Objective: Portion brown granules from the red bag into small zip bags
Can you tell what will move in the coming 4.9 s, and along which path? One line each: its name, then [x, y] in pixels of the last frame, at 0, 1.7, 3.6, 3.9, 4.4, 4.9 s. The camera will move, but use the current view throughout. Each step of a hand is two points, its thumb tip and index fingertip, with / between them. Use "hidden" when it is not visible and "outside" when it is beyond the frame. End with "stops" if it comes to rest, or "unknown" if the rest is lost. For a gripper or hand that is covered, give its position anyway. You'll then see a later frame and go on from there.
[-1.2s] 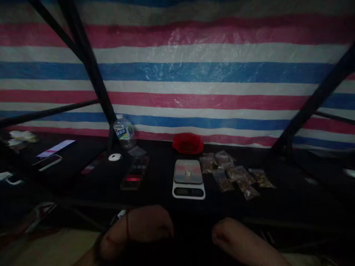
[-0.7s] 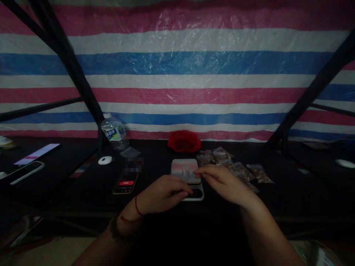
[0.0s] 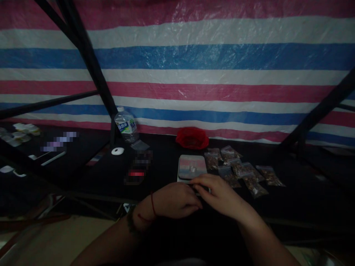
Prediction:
left hand: [196, 208]/[201, 212] [159, 209]/[169, 209] [182, 140]/[184, 136] [182, 140]/[184, 137] [187, 138]/[184, 138] [175, 135]/[175, 134]
right hand: [197, 188]/[188, 188] [239, 249]/[223, 253] [231, 170]/[230, 171] [206, 138]/[206, 138] [210, 139]/[209, 140] unknown

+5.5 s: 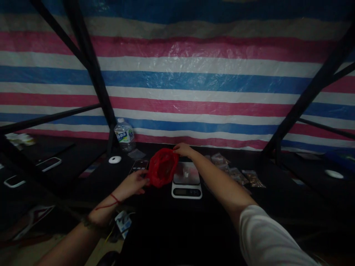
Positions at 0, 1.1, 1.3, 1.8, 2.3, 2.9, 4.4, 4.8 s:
red plastic bag of granules: [163, 167] [160, 167] [160, 167] [160, 167] [160, 167] [160, 167] [155, 170] [158, 172]
small clear zip bag: hidden [213, 188] [197, 191] [190, 191] [190, 191] [184, 180] [160, 165] [161, 162]
left hand: [151, 177]/[148, 171] [193, 192]/[193, 190] [191, 188]/[189, 190] [189, 185]/[185, 194] [190, 188]/[188, 195] [177, 183]/[177, 191] [153, 166]/[154, 161] [156, 167]/[152, 158]
right hand: [174, 151]/[173, 150] [211, 180]/[208, 171] [197, 183]/[191, 173] [186, 192]/[185, 189] [190, 190]/[186, 194] [191, 183]/[191, 182] [170, 156]/[168, 157] [171, 157]/[169, 159]

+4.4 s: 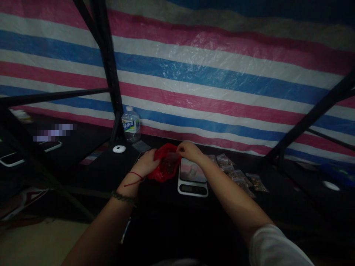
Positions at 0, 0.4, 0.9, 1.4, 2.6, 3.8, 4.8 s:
red plastic bag of granules: [165, 163] [167, 166] [177, 163] stops
small clear zip bag: [171, 159] [172, 156] [182, 151] [199, 173] [204, 189] [209, 192] [230, 183]
small clear zip bag: [237, 176] [237, 176] [237, 176] [237, 176] [237, 176] [237, 176] [228, 161]
left hand: [162, 159]/[161, 154] [165, 160]/[160, 151] [175, 156]/[169, 144] [193, 176]/[191, 167] [200, 180]/[198, 180] [198, 179]/[196, 180] [197, 176]/[196, 178]
right hand: [179, 151]/[177, 152] [180, 153]/[178, 154] [190, 151]/[190, 152] [202, 171]/[202, 162] [208, 181]/[208, 182] [218, 179]/[216, 180] [231, 166]/[233, 157]

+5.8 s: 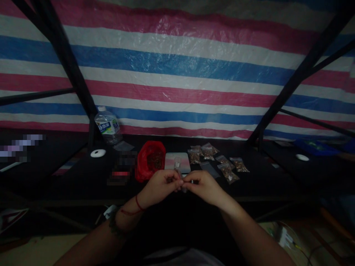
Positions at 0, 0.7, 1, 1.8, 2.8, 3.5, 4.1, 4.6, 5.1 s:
small clear zip bag: [181, 183] [172, 173] [166, 154] [151, 154] [189, 191] [210, 168] [209, 168] [213, 170] [213, 170]
small clear zip bag: [229, 174] [229, 174] [229, 174] [229, 174] [229, 174] [229, 174] [229, 174] [225, 160] [182, 172]
left hand: [183, 184]/[180, 189] [163, 167]/[162, 172] [151, 150]/[151, 153] [139, 155]/[142, 151] [182, 184]/[182, 182] [179, 180]/[182, 180] [177, 181]/[181, 181] [177, 177]/[178, 179] [177, 174]/[175, 180]
right hand: [182, 186]/[181, 191] [179, 172]/[178, 163] [176, 159]/[178, 155] [159, 144]/[156, 144] [184, 180]/[182, 180] [208, 163]/[210, 159] [208, 165]/[207, 160] [223, 163]/[225, 157] [182, 180]/[177, 163]

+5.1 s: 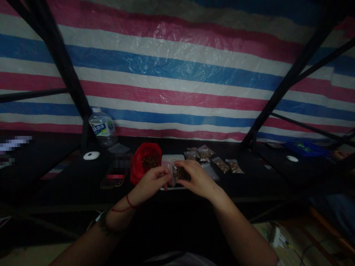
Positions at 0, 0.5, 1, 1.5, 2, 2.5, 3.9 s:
small clear zip bag: [178, 174] [177, 182] [175, 179] [164, 175] [160, 142] [145, 150] [140, 149]
left hand: [173, 176]/[171, 182] [177, 183]/[174, 187] [170, 184]/[168, 189] [157, 170]/[154, 176] [144, 174]/[143, 178] [142, 179]/[144, 183] [125, 162]/[123, 157]
right hand: [179, 182]/[173, 165] [174, 190]/[179, 188] [181, 181]/[184, 188] [174, 178]/[173, 166] [168, 144]/[171, 141] [150, 145]/[148, 144] [154, 144]/[152, 144]

